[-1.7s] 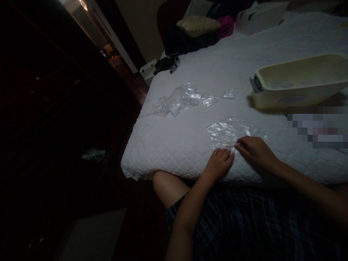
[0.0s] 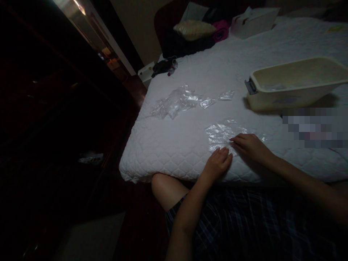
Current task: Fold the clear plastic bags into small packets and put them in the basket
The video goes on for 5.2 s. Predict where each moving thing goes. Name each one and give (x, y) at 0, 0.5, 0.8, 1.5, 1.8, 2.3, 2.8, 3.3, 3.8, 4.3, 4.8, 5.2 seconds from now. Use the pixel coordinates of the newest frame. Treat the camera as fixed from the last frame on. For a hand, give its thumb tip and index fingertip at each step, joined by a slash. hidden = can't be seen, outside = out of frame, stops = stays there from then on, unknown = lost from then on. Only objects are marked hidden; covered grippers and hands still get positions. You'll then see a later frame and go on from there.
left hand: (228, 160)/(231, 157) (232, 164)/(238, 159) (230, 164)/(231, 158) (232, 165)/(235, 159) (233, 165)/(235, 159) (232, 164)/(236, 160) (233, 164)/(235, 159) (231, 164)/(235, 157) (231, 165)/(235, 158) (235, 164)/(235, 154) stops
right hand: (232, 143)/(229, 142) (259, 146)/(252, 144) (259, 156)/(249, 154) (252, 154)/(243, 153) (246, 155)/(242, 153) (237, 149)/(238, 147) (234, 151)/(229, 150) (238, 150)/(231, 147) (265, 146)/(258, 144) (264, 141)/(257, 138) (261, 140)/(247, 137) (253, 139)/(245, 136)

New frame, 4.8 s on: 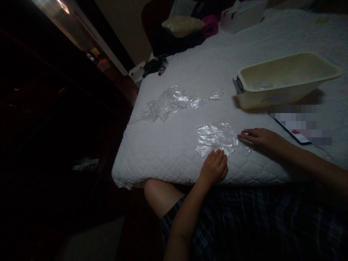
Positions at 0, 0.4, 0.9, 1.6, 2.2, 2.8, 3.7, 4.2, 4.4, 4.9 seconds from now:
left hand: (226, 166)/(227, 156) (226, 166)/(227, 156) (227, 167)/(227, 156) (226, 166)/(227, 156) (204, 157)/(205, 150) (204, 154)/(202, 153) (195, 137)/(196, 140) (197, 139)/(197, 138) stops
right hand: (250, 140)/(237, 137) (242, 139)/(235, 137) (234, 137)/(229, 131) (229, 148)/(223, 143) (230, 148)/(225, 144) (234, 156)/(228, 153) (229, 126)/(229, 127) (230, 129)/(226, 129) (229, 130)/(226, 129) (226, 131)/(226, 129)

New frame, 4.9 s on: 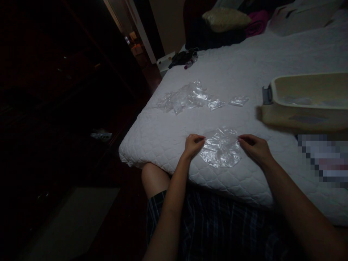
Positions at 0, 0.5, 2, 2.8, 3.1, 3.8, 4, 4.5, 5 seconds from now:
clear plastic bag: (221, 147) (221, 147) (220, 151) (214, 151) (213, 151) (216, 152) (217, 152) (217, 151) (219, 151)
left hand: (204, 140)/(204, 138) (204, 140)/(205, 139) (201, 140)/(204, 138) (201, 140)/(204, 139) (201, 140)/(205, 133) (204, 158)/(208, 150) (204, 157)/(207, 150) stops
right hand: (238, 140)/(238, 139) (235, 140)/(236, 138) (238, 140)/(240, 140) (216, 158)/(214, 142) (216, 160)/(213, 144) (225, 157)/(223, 142) (227, 158)/(226, 141) (228, 150)/(230, 132) (237, 148)/(237, 148)

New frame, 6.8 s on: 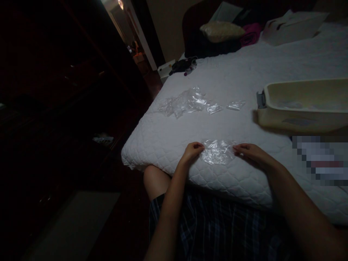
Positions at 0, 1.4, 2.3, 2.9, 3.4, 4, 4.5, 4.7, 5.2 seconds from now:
left hand: (207, 148)/(204, 148) (206, 148)/(204, 148) (206, 150)/(203, 149) (203, 152)/(204, 149) (202, 151)/(203, 151) (201, 152)/(203, 151) (200, 152)/(204, 151) (201, 153)/(205, 152) (209, 159)/(211, 152)
right hand: (232, 147)/(233, 152) (230, 152)/(234, 154) (232, 152)/(232, 148) (234, 153)/(234, 151) (236, 155)/(233, 152) (245, 154)/(239, 145) (209, 169)/(210, 151) (209, 171)/(209, 154) (210, 170)/(210, 156)

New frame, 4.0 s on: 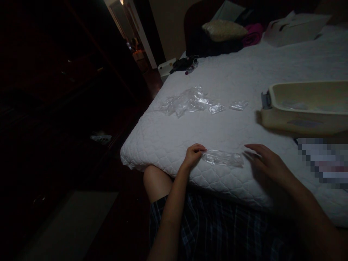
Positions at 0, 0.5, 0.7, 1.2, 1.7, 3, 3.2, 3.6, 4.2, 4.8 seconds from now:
left hand: (203, 152)/(206, 151) (202, 153)/(207, 152) (203, 154)/(208, 152) (212, 160)/(215, 153) (213, 173)/(213, 158) (211, 170)/(211, 155) (212, 169)/(212, 156) (212, 169)/(213, 157) (212, 168)/(210, 155) (212, 167)/(210, 155)
right hand: (249, 155)/(243, 147) (212, 170)/(213, 152) (211, 172)/(212, 155) (213, 171)/(213, 156) (212, 172)/(213, 157) (208, 167)/(209, 152) (212, 168)/(212, 153) (219, 169)/(219, 154) (238, 168)/(242, 152) (228, 167)/(223, 158)

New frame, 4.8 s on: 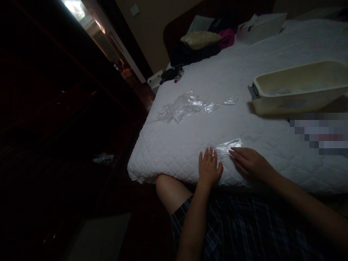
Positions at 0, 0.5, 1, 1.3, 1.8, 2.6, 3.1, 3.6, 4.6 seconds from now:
clear plastic bag: (227, 148) (225, 150) (225, 147) (227, 151) (227, 155) (225, 155) (225, 155) (226, 155) (227, 150)
left hand: (221, 163)/(216, 152) (220, 163)/(215, 152) (222, 164)/(217, 153) (229, 171)/(228, 163) (219, 159)/(224, 155) (219, 159)/(223, 153) (218, 159)/(221, 152) (219, 158)/(221, 155) (220, 153)/(219, 154)
right hand: (236, 160)/(228, 152) (233, 158)/(227, 152) (235, 157)/(229, 149) (235, 156)/(228, 149) (238, 157)/(227, 152) (236, 158)/(227, 149) (235, 158)/(227, 154) (234, 157)/(227, 153) (233, 153)/(233, 148)

